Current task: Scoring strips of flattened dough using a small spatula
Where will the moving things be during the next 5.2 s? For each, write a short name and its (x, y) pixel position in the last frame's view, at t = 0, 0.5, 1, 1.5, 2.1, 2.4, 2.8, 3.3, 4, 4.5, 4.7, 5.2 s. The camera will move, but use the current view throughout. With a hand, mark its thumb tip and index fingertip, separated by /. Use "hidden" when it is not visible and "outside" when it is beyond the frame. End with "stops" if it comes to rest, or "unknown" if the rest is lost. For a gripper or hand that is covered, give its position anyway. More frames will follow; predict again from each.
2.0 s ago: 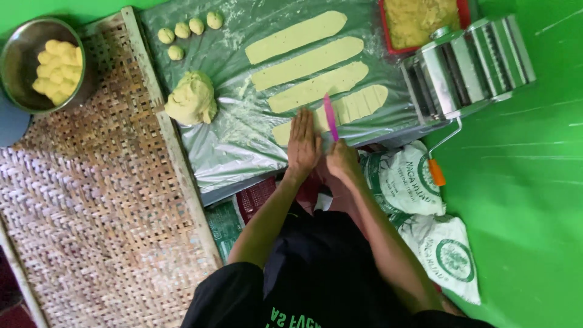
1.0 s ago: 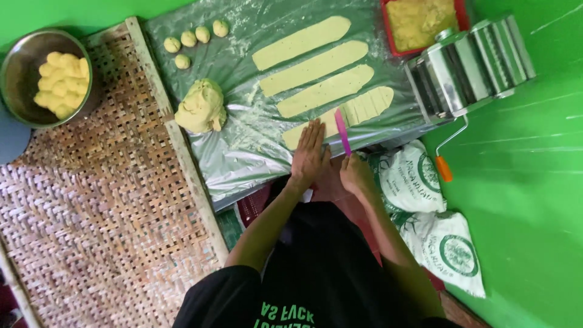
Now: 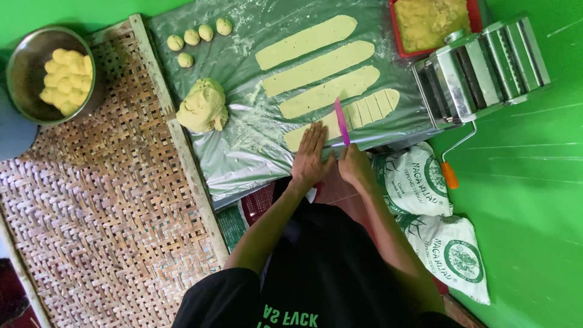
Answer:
small pink plastic spatula: (343, 123) (345, 133) (354, 145) (332, 135) (331, 135) (329, 137) (329, 140) (329, 137) (329, 130) (329, 132) stops
left hand: (334, 151)/(328, 127) (332, 150)/(328, 129) (324, 144)/(323, 126) stops
right hand: (345, 148)/(346, 153) (345, 160)/(347, 166) (352, 174)/(352, 181) (333, 163)/(335, 166) (330, 162)/(333, 166) (331, 164)/(334, 166) (331, 165)/(335, 166) (329, 164)/(333, 166) (328, 155)/(332, 160) (327, 159)/(330, 164) (332, 165)/(334, 168) (329, 164)/(332, 169)

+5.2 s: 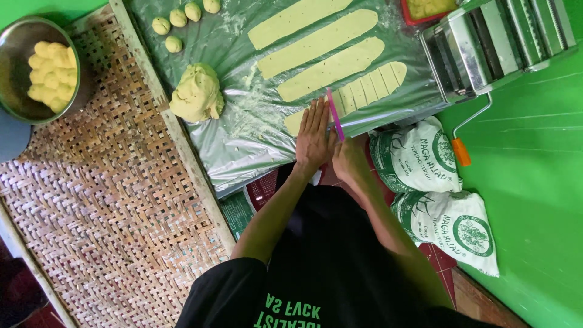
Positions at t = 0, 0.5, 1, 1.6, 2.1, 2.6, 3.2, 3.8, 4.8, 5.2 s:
small pink plastic spatula: (335, 115) (339, 130) (344, 126) (341, 115) (333, 118) (331, 119) (327, 118) (328, 117) (328, 112) (329, 105)
left hand: (334, 127)/(328, 103) (327, 124)/(325, 99) (321, 127)/(320, 109) (323, 128)/(319, 108) (324, 128)/(320, 108) (325, 128)/(319, 107) (326, 129)/(319, 107) (325, 128)/(319, 107) (319, 126)/(319, 107) (319, 126)/(318, 107)
right hand: (337, 146)/(339, 151) (343, 162)/(344, 164) (346, 155)/(347, 161) (344, 150)/(346, 152) (338, 147)/(340, 152) (335, 146)/(337, 152) (332, 146)/(334, 150) (331, 146)/(334, 150) (329, 142)/(333, 145) (330, 133)/(334, 139)

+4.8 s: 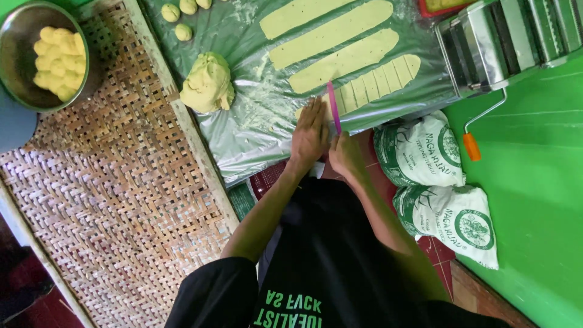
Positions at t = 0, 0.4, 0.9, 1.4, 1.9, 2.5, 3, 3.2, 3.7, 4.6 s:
small pink plastic spatula: (334, 108) (336, 100) (335, 106) (338, 117) (343, 129) (350, 136) (334, 116) stops
right hand: (334, 138)/(337, 142) (335, 128)/(339, 135) (333, 136)/(336, 144) (337, 147)/(339, 157) (343, 157)/(345, 163) (347, 167)/(349, 169) (336, 150)/(338, 151) (336, 149)/(337, 151) (331, 144)/(335, 148) (334, 144)/(335, 150)

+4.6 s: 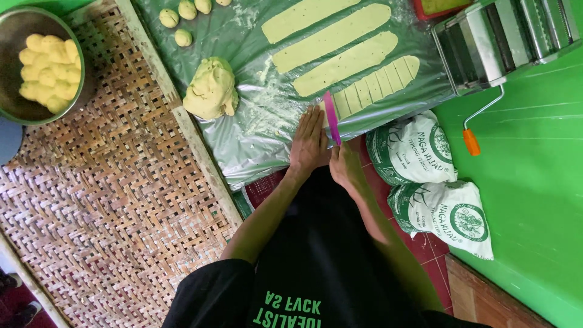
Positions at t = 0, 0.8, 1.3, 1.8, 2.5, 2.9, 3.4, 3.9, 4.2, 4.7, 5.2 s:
small pink plastic spatula: (332, 118) (328, 121) (330, 123) (326, 122) (324, 116) (325, 116) (324, 111) (331, 141) (328, 131) (328, 124) (318, 124)
left hand: (324, 129)/(324, 111) (324, 129)/(324, 112) (327, 130)/(324, 112) (324, 129)/(321, 110) (322, 130)/(320, 112) (322, 131)/(320, 113) (322, 131)/(321, 113) (317, 129)/(318, 111) (317, 134)/(320, 121) (312, 136)/(316, 123) (311, 134)/(313, 119)
right hand: (336, 148)/(336, 153) (329, 151)/(331, 154) (331, 152)/(333, 156) (327, 150)/(327, 156) (326, 142)/(328, 147) (326, 143)/(329, 150) (323, 139)/(326, 146) (334, 169)/(336, 172) (331, 157)/(333, 164) (329, 152)/(331, 160) (323, 153)/(325, 158)

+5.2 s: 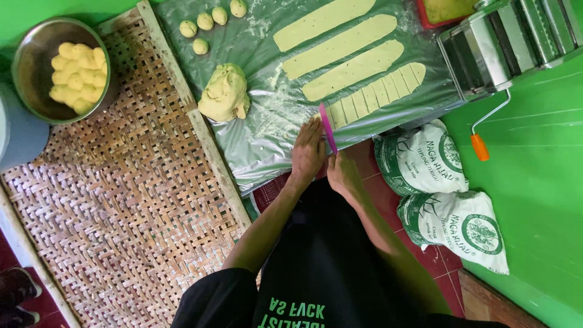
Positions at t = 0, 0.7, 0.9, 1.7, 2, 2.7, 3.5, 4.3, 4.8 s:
small pink plastic spatula: (328, 128) (327, 130) (326, 128) (327, 127) (325, 132) (325, 129) (328, 137) (325, 130) (330, 142)
left hand: (320, 138)/(322, 123) (323, 139)/(323, 124) (322, 140)/(322, 124) (311, 132)/(313, 119) (319, 131)/(316, 123) (315, 129)/(314, 124) (315, 129)/(312, 121) (311, 128)/(310, 117) (313, 125)/(310, 114)
right hand: (332, 157)/(334, 161) (329, 159)/(332, 164) (330, 155)/(332, 159) (329, 156)/(331, 159) (328, 160)/(331, 165) (328, 158)/(331, 161) (326, 172)/(333, 171) (330, 159)/(331, 163) (334, 168)/(336, 178)

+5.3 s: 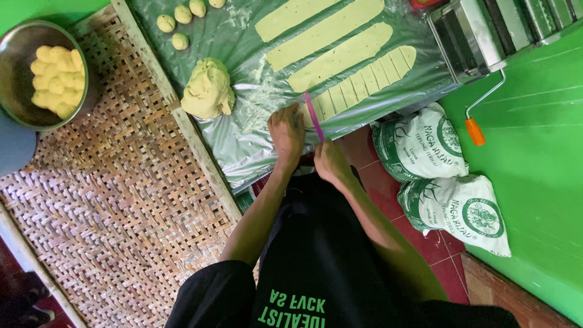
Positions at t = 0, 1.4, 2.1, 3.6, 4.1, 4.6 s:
small pink plastic spatula: (314, 117) (320, 136) (334, 132) (382, 105) (392, 64) (387, 48)
left hand: (301, 117)/(298, 106) (305, 120)/(299, 108) (302, 119)/(299, 111) (300, 109)/(301, 104) (356, 79)/(357, 62) (372, 55)/(377, 34)
right hand: (320, 155)/(322, 153) (328, 167)/(330, 172) (336, 166)/(334, 170) (381, 135)/(376, 138) (394, 93)/(397, 100) (392, 80)/(388, 86)

